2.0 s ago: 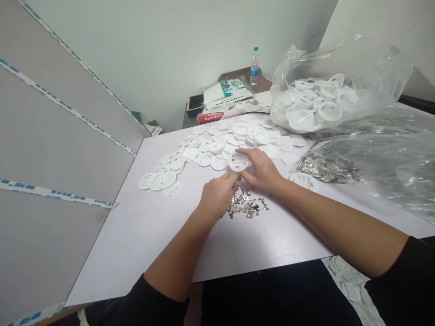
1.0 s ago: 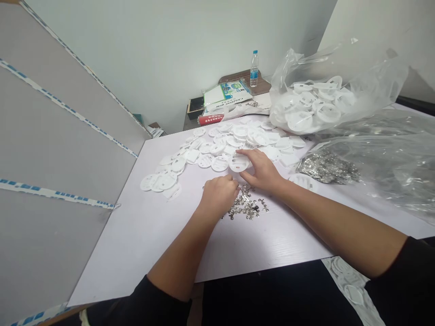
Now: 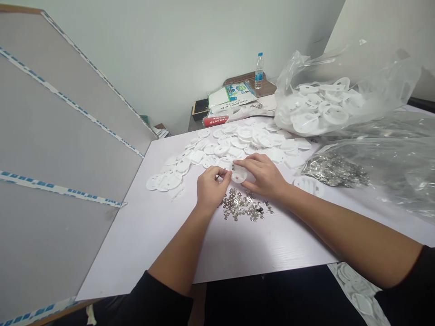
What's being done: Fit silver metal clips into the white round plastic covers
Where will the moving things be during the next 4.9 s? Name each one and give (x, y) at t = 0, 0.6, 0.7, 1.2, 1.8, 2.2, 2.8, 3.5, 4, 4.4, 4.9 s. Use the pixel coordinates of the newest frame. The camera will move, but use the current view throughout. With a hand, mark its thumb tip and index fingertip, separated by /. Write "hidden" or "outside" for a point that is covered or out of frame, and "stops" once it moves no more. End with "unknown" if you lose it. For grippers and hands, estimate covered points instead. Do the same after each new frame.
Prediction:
thin dark metal tool: (220, 177) (220, 177) (218, 176) (213, 171) (210, 173) (211, 173) (213, 175) (214, 176) (216, 175) (231, 183) (234, 183)
left hand: (229, 173)/(227, 179) (231, 174)/(229, 176) (232, 173)/(229, 175) (233, 172)/(226, 173) (231, 174)/(226, 176) (231, 175)/(226, 177) (232, 180)/(225, 181) (234, 183)/(224, 186) (234, 179)/(231, 178) (230, 181)/(238, 181) (231, 183)/(239, 182)
right hand: (238, 177)/(231, 166) (239, 177)/(233, 165) (239, 177)/(233, 164) (239, 179)/(233, 163) (239, 180)/(234, 163) (240, 180)/(234, 162) (239, 184)/(234, 165) (240, 187)/(232, 166) (244, 180)/(232, 168) (248, 183)/(243, 180) (248, 184)/(245, 181)

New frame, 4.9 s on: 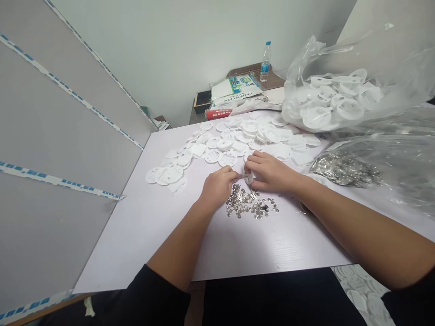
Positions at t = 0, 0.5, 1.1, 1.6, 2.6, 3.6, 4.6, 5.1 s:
thin dark metal tool: (237, 178) (238, 179) hidden hidden (238, 168) (239, 171) (230, 166) (226, 169)
left hand: (233, 178)/(242, 178) (234, 178)/(241, 180) (231, 180)/(237, 183) (230, 182)/(239, 184) (233, 174)/(240, 170) (230, 176)/(236, 177) (242, 167)/(238, 168) (241, 173)/(232, 179)
right hand: (252, 180)/(249, 177) (252, 180)/(250, 177) (253, 180)/(252, 179) (251, 180)/(251, 178) (253, 177)/(242, 170) (253, 178)/(249, 175) (244, 162)/(248, 169) (243, 169)/(258, 183)

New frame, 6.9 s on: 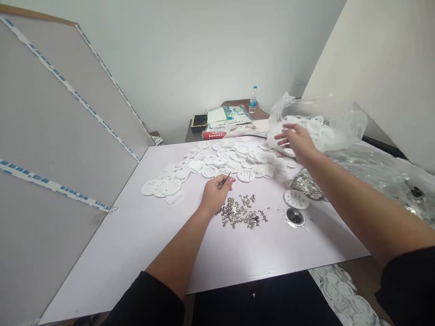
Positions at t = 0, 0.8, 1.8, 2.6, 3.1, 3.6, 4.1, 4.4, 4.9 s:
white round plastic cover: hidden (243, 178) (244, 176) (244, 180) (244, 182) (243, 183) (242, 183) stops
thin dark metal tool: (224, 181) (234, 190) (248, 199) (233, 183) (226, 180) stops
left hand: (233, 178)/(233, 183) (229, 193)/(235, 195) (248, 201)/(251, 204) (236, 186)/(237, 188) (231, 183)/(232, 183) stops
right hand: (282, 133)/(281, 128) (252, 174)/(248, 175) (250, 174)/(248, 168) (247, 177)/(247, 172) (247, 176)/(246, 175) (246, 179)/(243, 176) (246, 180)/(242, 176) (245, 181)/(241, 177) (244, 184)/(239, 180)

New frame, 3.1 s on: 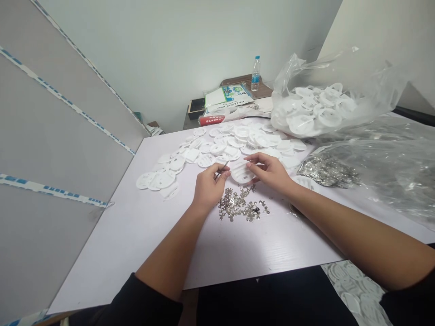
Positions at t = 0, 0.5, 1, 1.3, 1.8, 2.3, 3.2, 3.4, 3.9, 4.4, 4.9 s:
thin dark metal tool: (222, 169) (223, 170) (223, 170) (223, 169) (223, 172) (224, 172) (223, 172) (224, 172) (227, 169) (234, 176) (236, 177)
left hand: (227, 173)/(229, 172) (228, 175)/(230, 174) (228, 174)/(229, 173) (228, 174)/(229, 172) (229, 174)/(227, 172) (230, 173)/(227, 178) (229, 175)/(225, 178) (230, 173)/(227, 175) (236, 176)/(229, 178) (225, 180)/(235, 176) (227, 182)/(237, 177)
right hand: (244, 164)/(244, 162) (243, 167)/(241, 164) (243, 169)/(239, 164) (242, 170)/(239, 165) (241, 173)/(236, 169) (242, 171)/(236, 167) (243, 173)/(234, 168) (243, 171)/(235, 165) (237, 193)/(231, 161) (239, 188)/(233, 167) (242, 186)/(234, 170)

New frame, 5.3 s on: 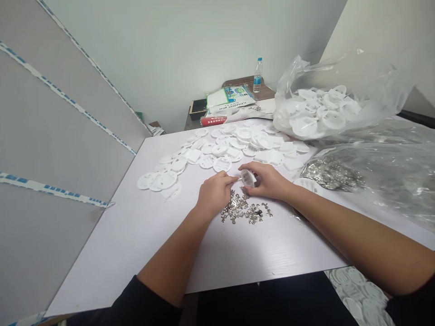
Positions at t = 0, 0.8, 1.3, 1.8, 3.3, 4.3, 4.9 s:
thin dark metal tool: (238, 178) (237, 179) (239, 183) (238, 183) (222, 183) (240, 194) (233, 181)
left hand: (229, 182)/(239, 179) (228, 183)/(238, 183) (232, 184)/(240, 181) (231, 185)/(240, 185) (246, 183)/(239, 183) (246, 199)/(246, 198) (239, 182)/(244, 181)
right hand: (245, 188)/(237, 172) (245, 188)/(237, 174) (246, 189)/(240, 174) (246, 189)/(241, 177) (247, 167)/(244, 181) (250, 174)/(247, 159) (250, 175)/(246, 161)

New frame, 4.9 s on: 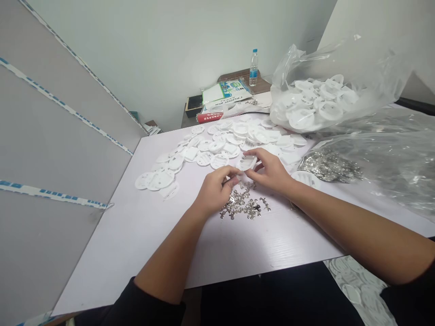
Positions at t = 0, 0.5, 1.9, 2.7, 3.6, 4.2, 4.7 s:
white round plastic cover: (247, 163) (238, 180) (245, 175) (246, 180) stops
thin dark metal tool: (230, 177) (226, 175) (219, 170) (215, 170) (235, 182) stops
left hand: (235, 178)/(241, 177) (227, 177)/(227, 163) (235, 175)/(228, 175) (241, 181)/(230, 181) (227, 184)/(239, 181) (228, 183)/(238, 184) (226, 185)/(241, 182)
right hand: (247, 171)/(243, 157) (245, 184)/(233, 171) (250, 183)/(243, 166) (244, 189)/(243, 172) (248, 184)/(236, 173) (247, 184)/(239, 180) (247, 185)/(239, 179)

